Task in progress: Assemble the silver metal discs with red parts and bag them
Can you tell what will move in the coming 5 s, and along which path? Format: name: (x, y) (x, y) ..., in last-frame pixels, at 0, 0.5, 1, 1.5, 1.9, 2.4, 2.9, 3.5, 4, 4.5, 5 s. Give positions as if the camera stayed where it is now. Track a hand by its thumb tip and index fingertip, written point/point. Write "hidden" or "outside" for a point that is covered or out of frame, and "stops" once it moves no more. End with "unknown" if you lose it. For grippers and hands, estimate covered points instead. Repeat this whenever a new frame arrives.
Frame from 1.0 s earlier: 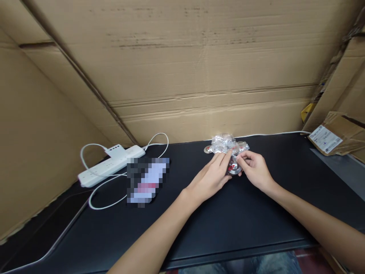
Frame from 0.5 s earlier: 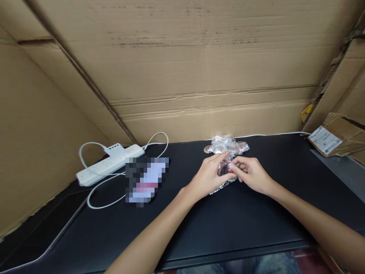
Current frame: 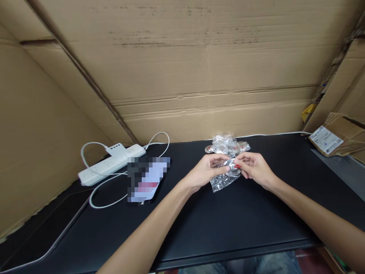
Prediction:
silver disc with red part: (233, 167) (232, 166) (235, 174) (233, 178) (235, 175) (241, 181) (235, 172) (232, 174) (234, 179) (233, 177) (233, 180)
small clear plastic bag: (224, 178) (229, 177) (232, 186) (231, 176) (233, 172) (238, 177) (233, 170) (232, 169) (233, 174) (232, 171) (231, 176)
left hand: (233, 170)/(234, 162) (237, 169)/(234, 157) (244, 181)/(246, 175) (240, 167)/(239, 159) (237, 164)/(237, 155) (234, 161)/(234, 153) (233, 160)/(235, 162) (228, 155)/(227, 150) (226, 156)/(227, 157) (230, 158)/(230, 154) (235, 163)/(231, 166)
right hand: (232, 161)/(234, 165) (234, 165)/(240, 159) (233, 168)/(239, 165) (236, 165)/(232, 167) (238, 163)/(239, 164) (237, 162)/(239, 161) (240, 152)/(243, 157) (241, 155)/(236, 151) (241, 158)/(237, 159) (241, 156)/(239, 153) (235, 167)/(238, 171)

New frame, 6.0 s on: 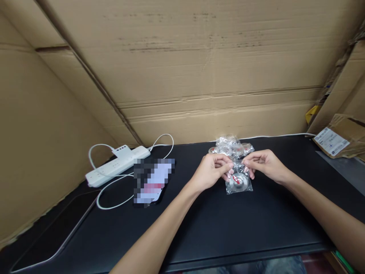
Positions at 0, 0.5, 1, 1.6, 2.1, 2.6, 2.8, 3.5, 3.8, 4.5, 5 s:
silver disc with red part: (240, 181) (237, 172) (266, 142) (276, 143) (272, 143) stops
small clear plastic bag: (238, 178) (236, 168) (264, 139) (274, 143) stops
small clear plastic bag: (247, 148) (247, 148) (247, 148) (247, 148) (247, 148) (245, 149) (248, 149) (236, 162) (233, 162) (233, 163) (237, 161)
left hand: (238, 165)/(235, 169) (234, 158)/(232, 157) (230, 156)/(230, 159) (230, 158)/(230, 161) (231, 160)/(231, 163) (233, 163)/(234, 166) (233, 164)/(234, 166) (240, 162)/(238, 161) (235, 160)/(232, 164) (236, 162)/(234, 155) (238, 160)/(237, 158)
right hand: (245, 163)/(243, 166) (240, 174)/(238, 174) (267, 143)/(269, 145) (278, 143)/(279, 139) (272, 145)/(271, 139) (248, 149)/(252, 151) (254, 145)/(257, 148) (246, 160)/(245, 156) (244, 164)/(240, 153) (241, 163)/(243, 158) (240, 168)/(238, 167)

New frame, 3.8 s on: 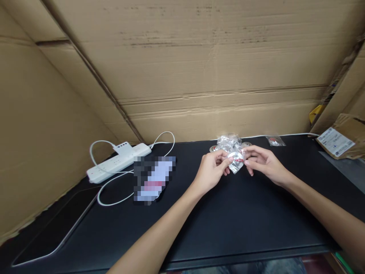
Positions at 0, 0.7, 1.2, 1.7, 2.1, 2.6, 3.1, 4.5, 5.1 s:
small clear plastic bag: (236, 161) (236, 162) (239, 160) (239, 162) (238, 158) (237, 157) (235, 157) (229, 157) (224, 155)
silver metal disc: (237, 158) (237, 159) (239, 159) (238, 162) (234, 159) (233, 159) (231, 159) (228, 159) (238, 154)
left hand: (237, 159)/(233, 163) (237, 161)/(236, 154) (240, 159)/(238, 157) (238, 161)/(232, 155) (230, 158)/(229, 153) (233, 156)/(229, 150) (235, 156)/(231, 152) (226, 151)/(225, 152) (221, 147)/(219, 149)
right hand: (246, 163)/(242, 152) (243, 162)/(244, 157) (241, 167)/(240, 166) (245, 161)/(243, 163) (254, 148)/(255, 152) (249, 153)/(255, 147) (246, 159)/(243, 154) (244, 164)/(233, 158) (249, 154)/(244, 150)

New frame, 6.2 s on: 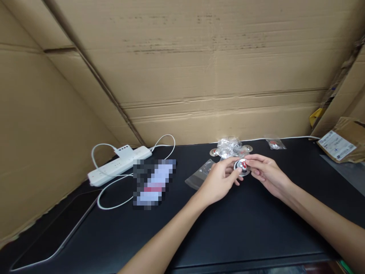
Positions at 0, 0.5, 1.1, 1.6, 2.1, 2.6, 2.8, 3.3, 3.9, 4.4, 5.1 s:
silver metal disc: (242, 167) (239, 167) (242, 171) (248, 161) (254, 160) (253, 162) (253, 162) (250, 165) (243, 168) (240, 167) (230, 162)
silver metal disc: (241, 168) (235, 166) (239, 169) (234, 165) (239, 176) (237, 184) stops
small red plastic part: (244, 164) (243, 170) (244, 173) (250, 166) (255, 159) (254, 160) (254, 160) (250, 164) (242, 169) (236, 162) (229, 153)
small red plastic part: hidden hidden hidden (234, 163) (239, 177) (238, 184) (238, 184) hidden hidden hidden (237, 183)
left hand: (243, 168)/(245, 160) (242, 166)/(240, 162) (241, 165)/(238, 161) (240, 164)/(237, 159) (240, 174)/(242, 170) (236, 179)/(242, 179) (235, 179)/(241, 180) (241, 170)/(243, 165) (242, 173)/(244, 174) (240, 171)/(243, 177) (234, 157)/(232, 166)
right hand: (246, 161)/(245, 159) (237, 175)/(235, 158) (238, 180)/(233, 158) (248, 157)/(240, 155) (256, 147)/(246, 162) (254, 149)/(244, 165) (254, 150)/(245, 166) (251, 151)/(243, 169) (243, 163)/(238, 173) (239, 170)/(235, 167) (249, 156)/(243, 155)

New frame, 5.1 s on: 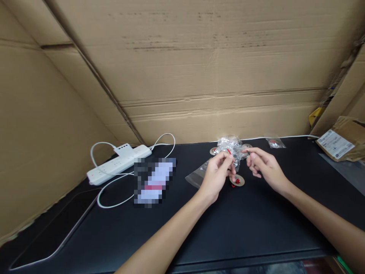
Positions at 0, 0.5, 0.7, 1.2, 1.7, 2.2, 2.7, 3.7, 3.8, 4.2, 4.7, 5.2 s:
silver metal disc: (230, 160) (238, 164) (236, 165) (234, 169) (232, 169) (235, 165) (236, 164) (238, 162) (239, 162) (247, 169) stops
small red plastic part: (229, 151) (231, 155) (228, 156) (227, 156) (240, 164) (262, 144) (260, 148) (256, 155) (255, 157) (252, 160) (252, 161) (259, 158)
left hand: (235, 155)/(233, 164) (239, 156)/(240, 162) (237, 156)/(238, 161) (237, 157)/(236, 165) (247, 166)/(245, 173) (237, 164)/(244, 162) (255, 174)/(261, 176) (233, 159)/(236, 158) (234, 160)/(236, 158) (237, 162)/(238, 162) (244, 165)/(242, 165) (238, 172)/(234, 172)
right hand: (250, 154)/(243, 154) (237, 174)/(237, 160) (240, 170)/(238, 167) (235, 176)/(233, 170) (242, 171)/(238, 163) (259, 148)/(261, 149) (255, 152)/(258, 153) (251, 158)/(254, 160) (251, 160)/(253, 162) (250, 163)/(251, 166) (249, 165)/(250, 166) (262, 162)/(260, 159)

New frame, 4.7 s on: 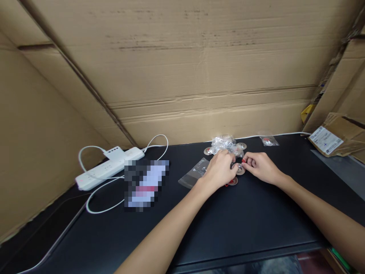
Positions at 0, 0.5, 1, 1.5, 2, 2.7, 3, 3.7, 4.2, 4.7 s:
silver metal disc: (232, 181) (231, 180) (231, 174) (232, 160) (231, 168) (229, 174) (228, 176) (228, 175) (229, 177) (228, 161)
small red plastic part: (244, 161) (252, 157) (251, 158) (251, 159) (249, 161) (249, 161) (249, 161) (249, 161) (249, 161) hidden
small red plastic part: (231, 183) (230, 180) (232, 174) (233, 160) (233, 170) (246, 151) (252, 156) stops
left hand: (238, 164)/(236, 165) (232, 171)/(227, 172) (232, 173)/(231, 173) (236, 162)/(233, 161) (235, 165)/(234, 170) (227, 172)/(228, 173) (226, 172)/(226, 170) (222, 168)/(222, 171) (229, 177)/(228, 175) (229, 159)/(227, 158)
right hand: (243, 164)/(244, 165) (256, 161)/(254, 158) (242, 164)/(242, 165) (238, 163)/(239, 156) (237, 169)/(234, 171) (252, 147)/(257, 158) (252, 156)/(263, 162) (255, 156)/(254, 155) (253, 162)/(253, 164) (251, 151)/(252, 154)

